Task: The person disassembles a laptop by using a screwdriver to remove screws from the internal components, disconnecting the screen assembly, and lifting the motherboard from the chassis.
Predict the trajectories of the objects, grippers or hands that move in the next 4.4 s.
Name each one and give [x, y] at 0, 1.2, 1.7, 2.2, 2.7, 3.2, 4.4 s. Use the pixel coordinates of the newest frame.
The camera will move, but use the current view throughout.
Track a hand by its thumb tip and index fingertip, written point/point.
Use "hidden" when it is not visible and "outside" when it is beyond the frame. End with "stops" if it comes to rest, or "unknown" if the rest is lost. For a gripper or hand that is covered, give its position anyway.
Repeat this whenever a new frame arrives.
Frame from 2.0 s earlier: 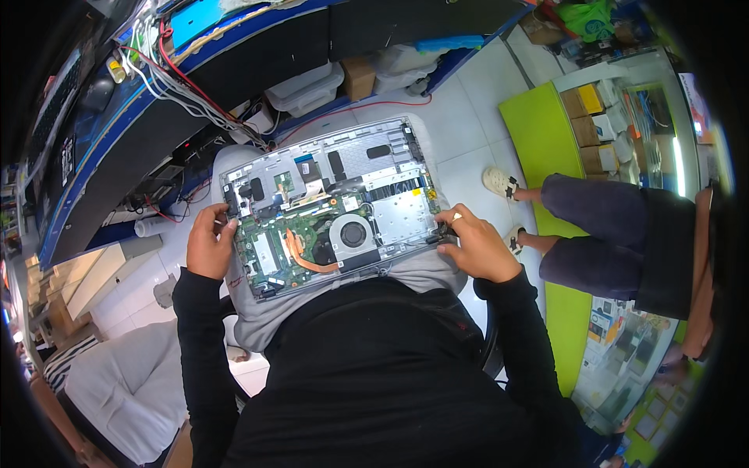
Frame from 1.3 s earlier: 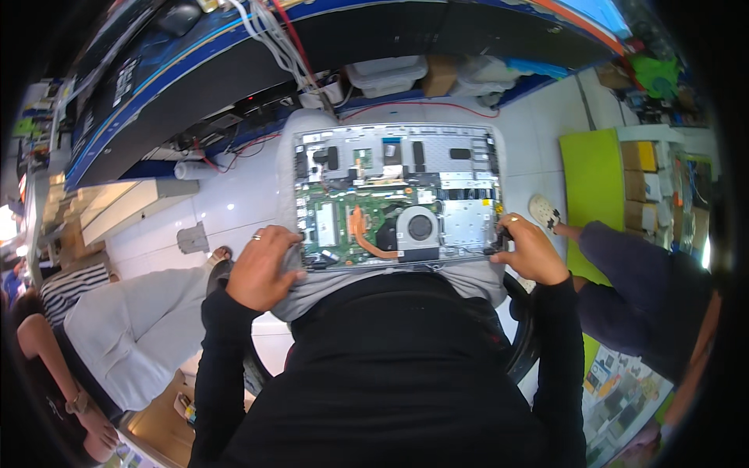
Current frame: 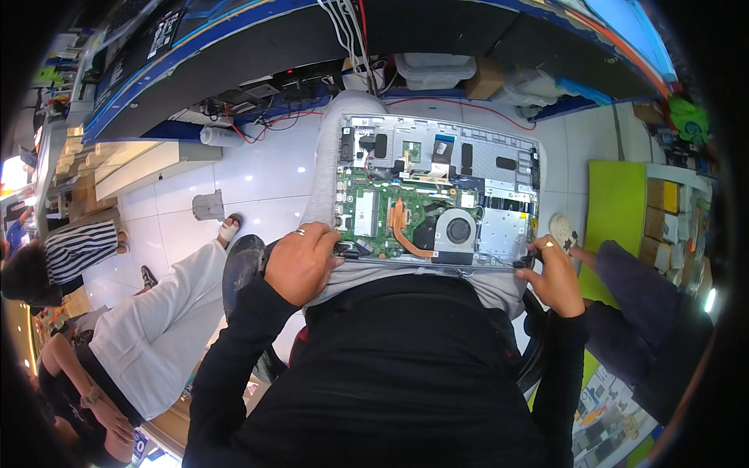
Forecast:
dark screwdriver: [534, 262] [462, 286] [398, 269] [402, 268] [398, 276] [396, 278] [511, 273]
left hand: [336, 263]/[337, 237] [349, 264]/[350, 243] [351, 263]/[351, 243] [353, 264]/[353, 244] [353, 263]/[354, 245] [353, 264]/[355, 246] [336, 272]/[332, 254]
right hand: [523, 274]/[535, 250] [444, 291]/[439, 266] [383, 286]/[375, 260] [388, 282]/[373, 259] [387, 286]/[375, 258] [391, 286]/[376, 258] [500, 276]/[504, 261]

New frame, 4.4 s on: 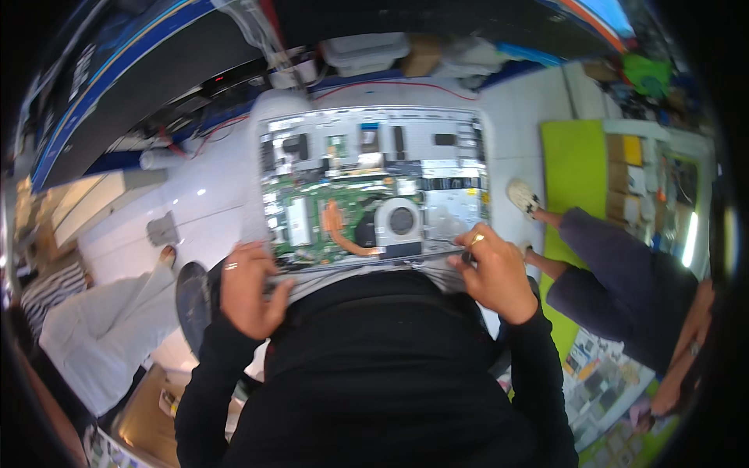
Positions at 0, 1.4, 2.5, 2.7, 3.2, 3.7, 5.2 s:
dark screwdriver: [468, 257] [490, 236] [487, 235] [489, 244] [490, 243] [483, 246] hidden
left hand: [285, 285]/[275, 269] [287, 274]/[285, 255] [284, 274]/[279, 258] [283, 274]/[279, 257] [282, 272]/[269, 248] [280, 273]/[275, 250] [279, 268]/[278, 247]
right hand: [456, 262]/[459, 246] [482, 255]/[488, 226] [475, 254]/[486, 231] [476, 257]/[489, 240] [479, 256]/[493, 239] [473, 257]/[486, 241] [305, 268]/[301, 251]

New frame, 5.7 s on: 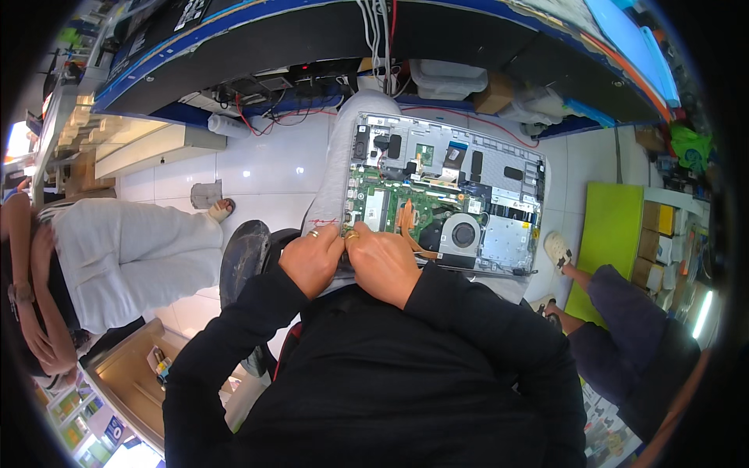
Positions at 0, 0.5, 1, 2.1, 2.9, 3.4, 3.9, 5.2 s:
dark screwdriver: hidden [555, 233] [544, 249] [538, 233] [537, 238] [483, 215] [481, 217] [478, 209]
left hand: [331, 257]/[335, 250] [322, 236]/[325, 214] [326, 188]/[329, 176] [333, 174]/[330, 169] [332, 175]/[332, 172] [337, 175]/[335, 171] stops
right hand: [362, 256]/[359, 249] [541, 227]/[539, 224] [538, 242]/[535, 236] [531, 230]/[532, 227] [534, 232]/[533, 226] [481, 221]/[483, 214] [480, 220]/[482, 216] [476, 219]/[479, 207]

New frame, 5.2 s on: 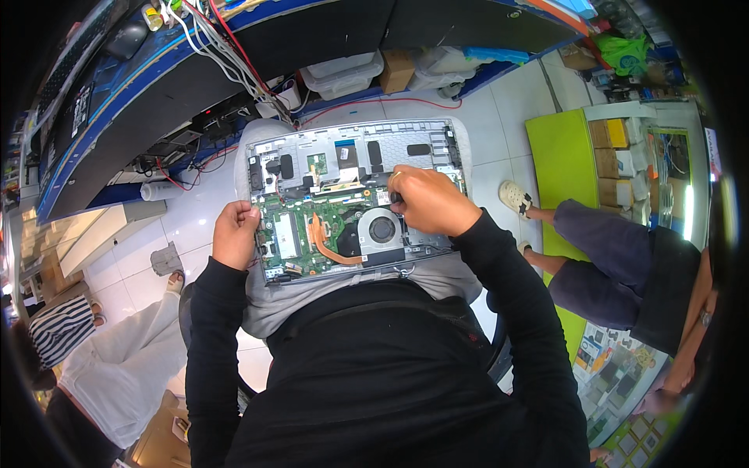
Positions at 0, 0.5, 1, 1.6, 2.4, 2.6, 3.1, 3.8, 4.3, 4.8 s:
dark screwdriver: [396, 197] [406, 206] [408, 208] [416, 211] [402, 201] [411, 200] [412, 200] [410, 208] [405, 212] [405, 217]
right hand: [397, 207]/[396, 194] [406, 209]/[404, 201] [414, 207]/[405, 202] [423, 211]/[414, 203] [413, 206]/[404, 196] [417, 208]/[410, 200] [417, 207]/[409, 199] [423, 215]/[414, 206] [418, 215]/[410, 204] [412, 225]/[405, 213]

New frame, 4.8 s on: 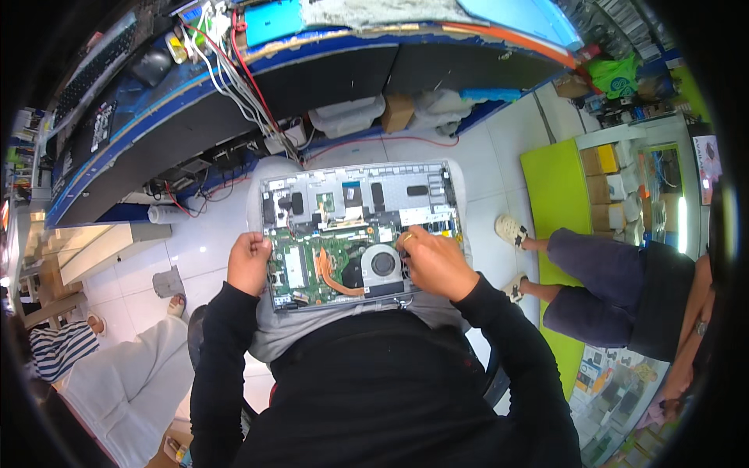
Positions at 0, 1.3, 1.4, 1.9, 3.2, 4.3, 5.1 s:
dark screwdriver: [404, 252] [433, 71] outside outside stops
left hand: [267, 243]/[263, 239] [273, 245]/[266, 240] [277, 245]/[268, 240] [278, 255]/[268, 246] stops
right hand: [410, 259]/[404, 248] [444, 86]/[432, 67] [429, 6]/outside outside outside outside outside

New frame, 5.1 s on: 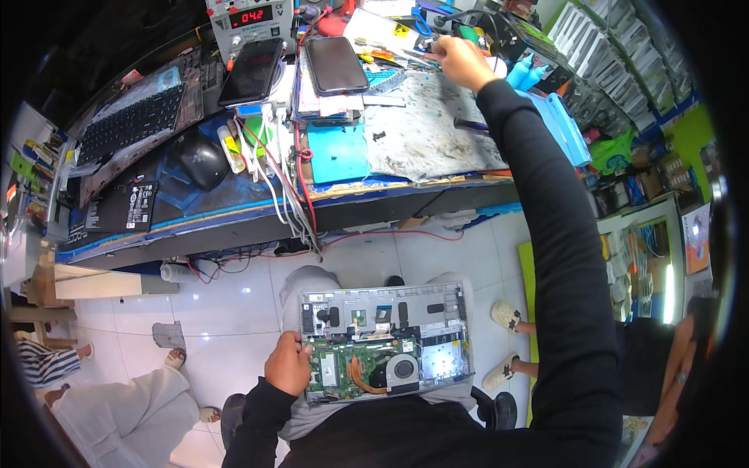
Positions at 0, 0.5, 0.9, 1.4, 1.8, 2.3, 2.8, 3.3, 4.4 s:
metal tweezers: [421, 55] [422, 50] [477, 99] [583, 261] [459, 413] [428, 373] stops
left hand: [308, 351]/[298, 341] [308, 354]/[298, 345] [308, 352]/[298, 342] [299, 340]/[292, 331] [308, 285]/[298, 272] [315, 287]/[311, 279] stops
right hand: [440, 55]/[437, 53] [437, 50]/[438, 47] [469, 29]/[462, 20] [621, 212]/[604, 216] [473, 400]/[465, 400] [439, 386]/[437, 380] [436, 392]/[434, 378] [430, 392]/[429, 382] [433, 381]/[435, 377]

